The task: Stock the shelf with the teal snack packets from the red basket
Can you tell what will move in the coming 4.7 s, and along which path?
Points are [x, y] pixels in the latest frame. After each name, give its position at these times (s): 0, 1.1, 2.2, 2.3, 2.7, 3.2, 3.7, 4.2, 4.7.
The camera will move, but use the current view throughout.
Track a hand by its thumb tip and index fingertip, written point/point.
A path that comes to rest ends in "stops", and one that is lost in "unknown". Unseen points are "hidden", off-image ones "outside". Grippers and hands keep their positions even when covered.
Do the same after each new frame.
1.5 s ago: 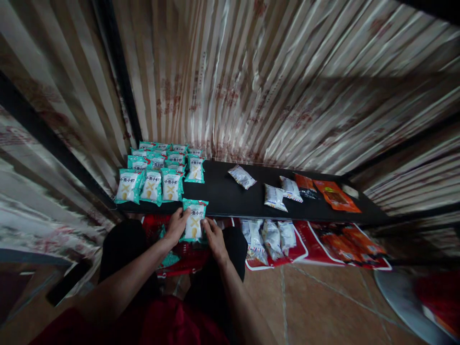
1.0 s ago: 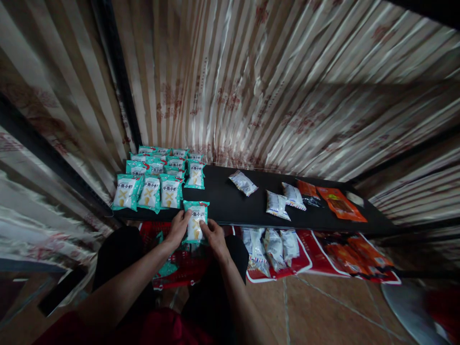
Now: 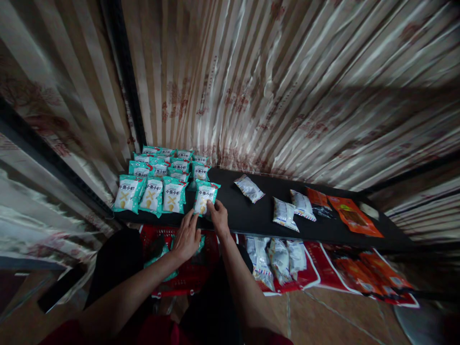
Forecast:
teal snack packet: [205, 198] [200, 188] stops
left hand: [197, 229]/[199, 214] [198, 218]/[200, 206] [198, 218]/[199, 206] [197, 218]/[199, 206] [197, 218]/[197, 205] [196, 221]/[198, 208] [192, 241]/[199, 223] [178, 270]/[185, 248] [156, 257]/[156, 244]
right hand: [209, 201]/[209, 199] [204, 191]/[203, 188] [203, 192]/[204, 188] [202, 192]/[204, 188] [201, 192]/[202, 188] [202, 195]/[207, 190] [203, 216]/[201, 210] [184, 249]/[178, 242] [169, 266]/[165, 264]

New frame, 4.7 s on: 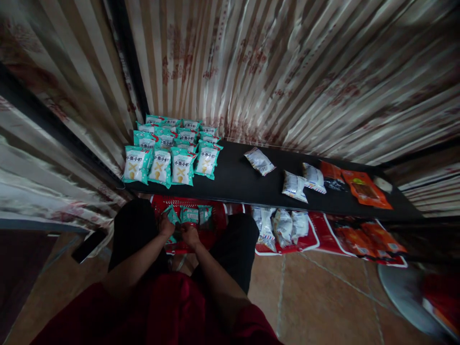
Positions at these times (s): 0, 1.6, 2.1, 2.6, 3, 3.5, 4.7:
teal snack packet: [171, 220] [181, 222] [189, 225] [194, 226] [196, 228] [196, 229] [197, 213]
left hand: [169, 224]/[168, 213] [185, 239]/[195, 226] [187, 239]/[197, 226] [190, 242]/[196, 227] [190, 236]/[193, 225] [193, 235]/[191, 220] [198, 215]/[193, 213]
right hand: [181, 231]/[178, 229] [196, 220]/[195, 220] [200, 218]/[198, 219] [204, 217]/[202, 218] [202, 217]/[201, 220] [198, 217]/[198, 218] [206, 223]/[202, 216]

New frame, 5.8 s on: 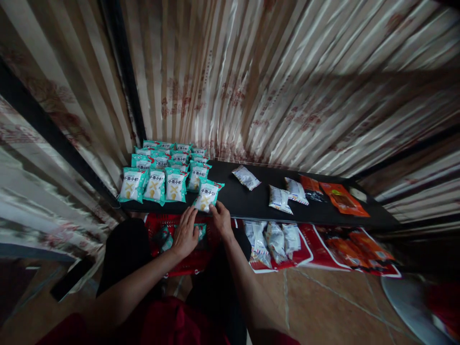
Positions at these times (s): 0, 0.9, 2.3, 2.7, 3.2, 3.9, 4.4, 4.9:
teal snack packet: [206, 196] [201, 186] stops
left hand: [195, 226]/[198, 210] [195, 216]/[199, 203] [149, 213]/[152, 197] [142, 194]/[139, 179] [139, 183]/[129, 170] [138, 181]/[127, 168] [138, 178]/[131, 168] [141, 176]/[135, 166]
right hand: [211, 205]/[209, 201] [204, 195]/[207, 185] [170, 192]/[166, 187] [139, 175]/[136, 169] [137, 167]/[135, 164] [149, 157]/[149, 156] [145, 156]/[146, 157] [147, 147]/[145, 147]

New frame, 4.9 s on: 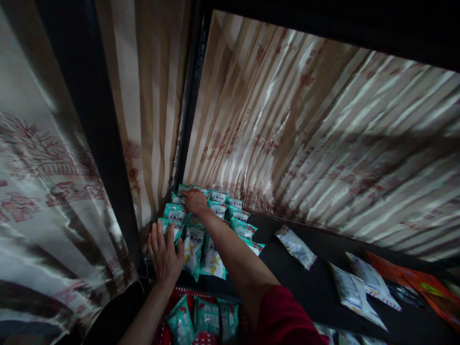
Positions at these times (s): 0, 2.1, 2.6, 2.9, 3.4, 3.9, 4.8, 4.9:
left hand: [178, 239]/[173, 225] [175, 238]/[172, 223] [176, 239]/[170, 224] [185, 250]/[183, 234] [194, 259]/[196, 243] stops
right hand: [185, 198]/[182, 196] [196, 192]/[193, 188] [197, 216]/[194, 218] [194, 228]/[193, 229] [188, 227]/[186, 224] [204, 208]/[203, 205] [204, 200]/[202, 199] [206, 199]/[203, 200]

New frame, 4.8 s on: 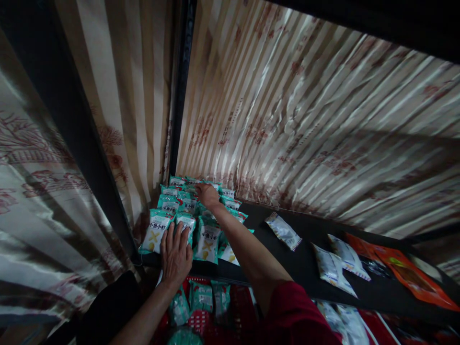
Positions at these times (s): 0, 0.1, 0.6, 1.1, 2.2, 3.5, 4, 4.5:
left hand: [186, 244]/[189, 228] [186, 244]/[189, 228] [186, 244]/[189, 228] [186, 243]/[190, 227] [187, 243]/[190, 227] [205, 250]/[211, 233] [213, 207]/[217, 205] [207, 207]/[210, 210]
right hand: [197, 190]/[195, 189] [198, 189]/[196, 190] [191, 191]/[192, 189] [192, 187]/[192, 186] [202, 180]/[201, 178] [209, 278]/[205, 255] [219, 269]/[211, 259] [226, 212]/[219, 212]

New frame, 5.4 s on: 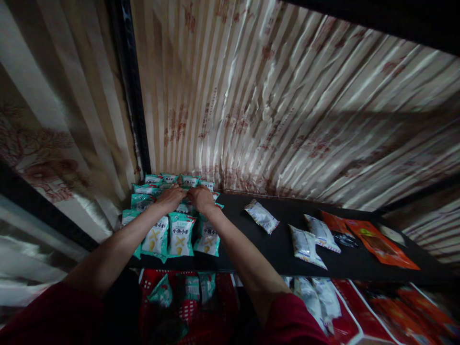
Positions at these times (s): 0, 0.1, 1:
left hand: [181, 198]/[183, 203] [181, 197]/[183, 201] [178, 184]/[181, 186]
right hand: [189, 196]/[190, 197] [192, 192]/[192, 194] [191, 186]/[193, 189]

